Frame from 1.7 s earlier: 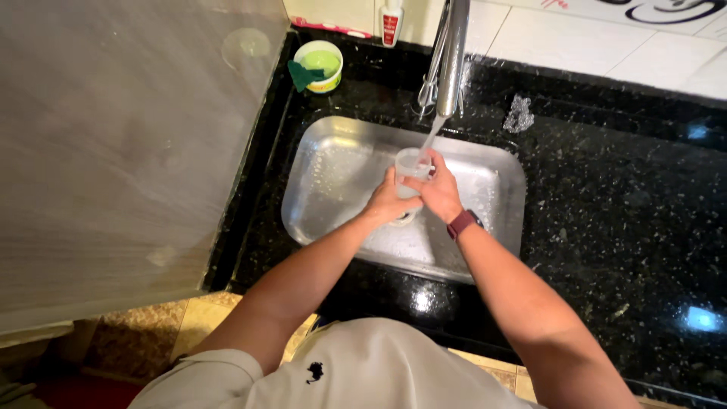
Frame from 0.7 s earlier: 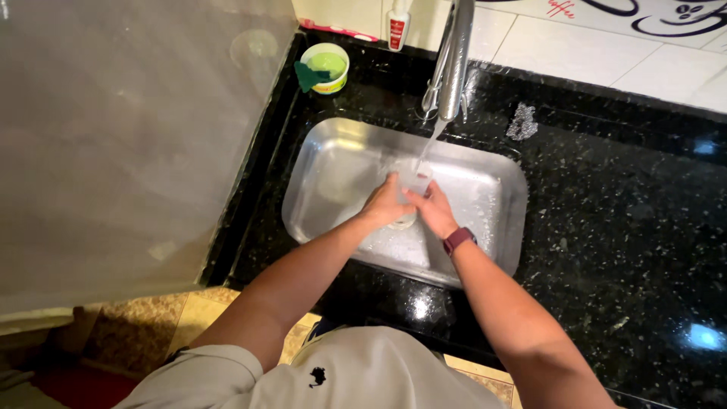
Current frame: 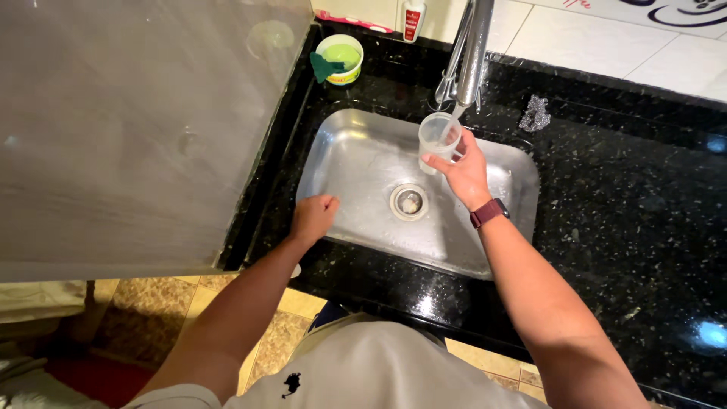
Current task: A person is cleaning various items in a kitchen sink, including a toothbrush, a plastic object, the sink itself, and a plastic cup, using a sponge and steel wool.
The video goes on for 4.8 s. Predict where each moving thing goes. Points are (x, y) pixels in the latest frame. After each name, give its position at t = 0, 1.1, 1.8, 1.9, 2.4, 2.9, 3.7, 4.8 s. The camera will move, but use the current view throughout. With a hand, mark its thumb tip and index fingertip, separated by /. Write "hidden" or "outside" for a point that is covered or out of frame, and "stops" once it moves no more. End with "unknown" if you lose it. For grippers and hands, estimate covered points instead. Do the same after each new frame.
translucent plastic cup: (438, 141) (352, 156) (429, 168) (428, 165) (437, 158) (329, 195) (433, 172) (452, 139)
left hand: (337, 200)/(326, 214) (336, 204)/(326, 216) (339, 207)/(334, 216) (339, 208)/(333, 216) (343, 210)/(337, 216) (376, 239)/(365, 246) stops
right hand: (421, 157)/(448, 127) (344, 172)/(369, 151) (413, 181)/(441, 157) (414, 179)/(442, 154) (421, 175)/(450, 143) (342, 207)/(347, 176) (420, 186)/(445, 158) (433, 156)/(465, 118)

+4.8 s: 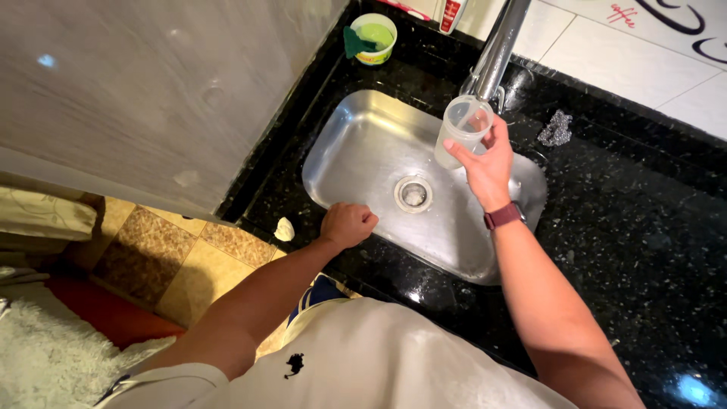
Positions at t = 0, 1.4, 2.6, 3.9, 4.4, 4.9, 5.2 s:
translucent plastic cup: (463, 131) (439, 176) (406, 180) (445, 149) (432, 157) (409, 128) (399, 160)
left hand: (372, 216)/(359, 226) (464, 122)/(462, 139) (413, 165)/(403, 173) (453, 179)/(434, 144) (436, 187)/(418, 154) (412, 151)/(388, 123) (402, 184)/(385, 155)
right hand: (442, 144)/(481, 112) (423, 183)/(444, 165) (487, 207)/(485, 201) (494, 221)/(495, 226) (486, 132)/(463, 127) (458, 140)/(443, 145) (448, 143)/(438, 147)

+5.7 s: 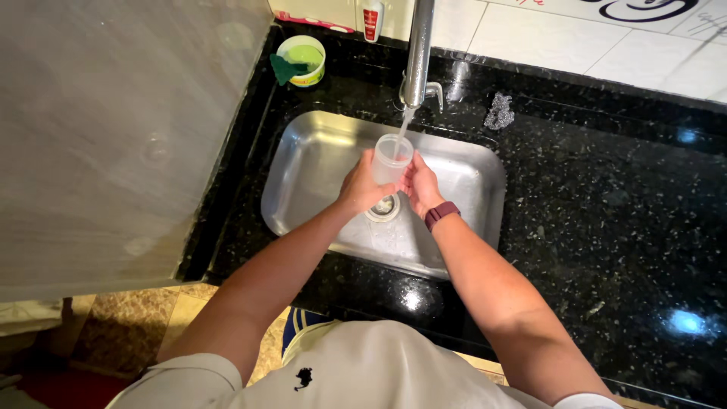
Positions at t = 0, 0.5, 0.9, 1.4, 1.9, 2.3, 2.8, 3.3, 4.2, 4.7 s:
translucent plastic cup: (391, 160) (403, 141) (405, 129) (375, 177) (405, 187) (389, 175) (396, 159) (394, 158) (386, 194) (392, 169)
left hand: (398, 187)/(379, 155) (410, 173)/(391, 136) (416, 162)/(394, 118) (391, 196)/(363, 183) (420, 207)/(401, 174) (393, 201)/(379, 170) (402, 189)/(386, 157) (400, 189)/(384, 147) (387, 221)/(376, 187) (401, 196)/(386, 155)
right hand: (414, 152)/(398, 162) (413, 153)/(401, 153) (414, 137)/(402, 137) (426, 210)/(418, 196) (466, 216)/(464, 209) (460, 224)/(458, 223) (446, 207)/(445, 205) (428, 205)/(431, 199) (472, 253)/(478, 256) (432, 234)/(433, 248)

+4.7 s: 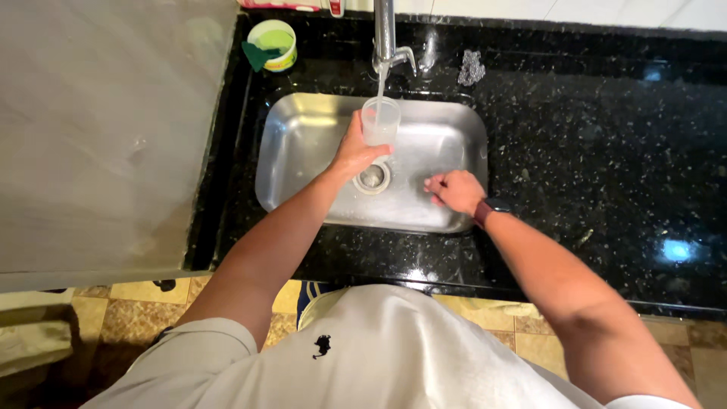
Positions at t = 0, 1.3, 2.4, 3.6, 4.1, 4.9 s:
translucent plastic cup: (381, 123) (430, 191) (373, 101) (434, 196) (377, 127) (389, 120)
left hand: (393, 146)/(372, 111) (426, 204)/(439, 179) (388, 129)/(363, 90) (413, 193)/(441, 179) (384, 152)/(367, 116) (394, 142)/(379, 117)
right hand: (428, 183)/(431, 197) (447, 216)/(462, 218) (456, 216)/(477, 225) (445, 223)/(460, 221) (445, 209)/(450, 230) (449, 209)/(456, 227)

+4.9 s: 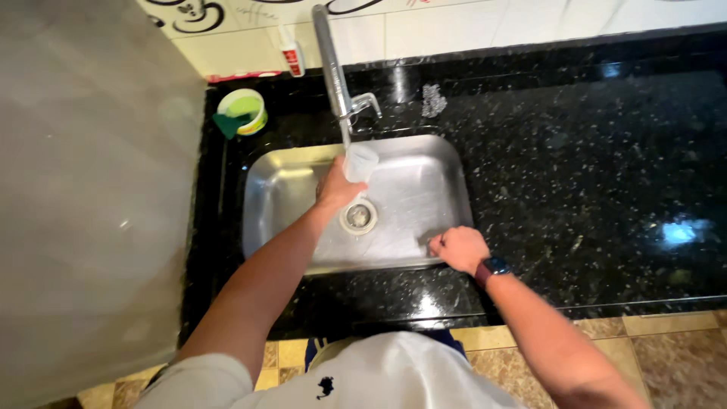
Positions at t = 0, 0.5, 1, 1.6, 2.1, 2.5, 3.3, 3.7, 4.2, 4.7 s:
translucent plastic cup: (360, 165) (420, 196) (356, 168) (346, 143) (393, 227) (330, 190) (347, 141) (362, 179) (394, 204) (349, 158)
left hand: (368, 185)/(351, 163) (423, 212)/(424, 181) (366, 190)/(344, 160) (358, 164)/(337, 130) (382, 230)/(403, 206) (323, 210)/(329, 175) (358, 163)/(339, 126) (357, 196)/(364, 165) (382, 216)/(397, 187) (362, 175)/(341, 144)
right hand: (433, 240)/(444, 256) (436, 234)/(449, 249) (429, 234)/(444, 246) (428, 248)/(439, 261) (407, 257)/(421, 258) (384, 256)/(392, 266) (385, 254)/(383, 261) (413, 253)/(422, 255) (422, 248)/(439, 250) (420, 243)/(428, 260)

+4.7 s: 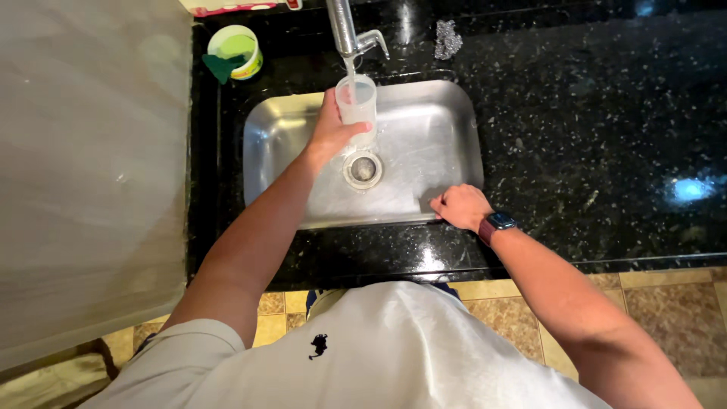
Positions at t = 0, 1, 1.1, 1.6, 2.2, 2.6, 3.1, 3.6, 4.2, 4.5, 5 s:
translucent plastic cup: (357, 107) (342, 94) (348, 98) (391, 174) (364, 122) (363, 101) (364, 102) (364, 94) (317, 189) (336, 160) (362, 124)
left hand: (371, 126)/(348, 91) (343, 114)/(310, 81) (315, 129)/(297, 113) (296, 207)/(292, 208) (289, 211)/(286, 215) (294, 211)/(290, 219) (302, 202)/(300, 208) (335, 96)/(350, 99) (303, 195)/(298, 188) (309, 206)/(305, 198) (318, 207)/(314, 204)
right hand: (430, 199)/(438, 217) (343, 133)/(343, 91) (348, 132)/(350, 88) (400, 164)/(383, 156) (378, 149)/(374, 109) (368, 132)/(370, 88) (370, 129)/(370, 82) (372, 123)/(372, 78) (343, 186)/(316, 174) (360, 174)/(344, 143) (367, 155)/(373, 113)

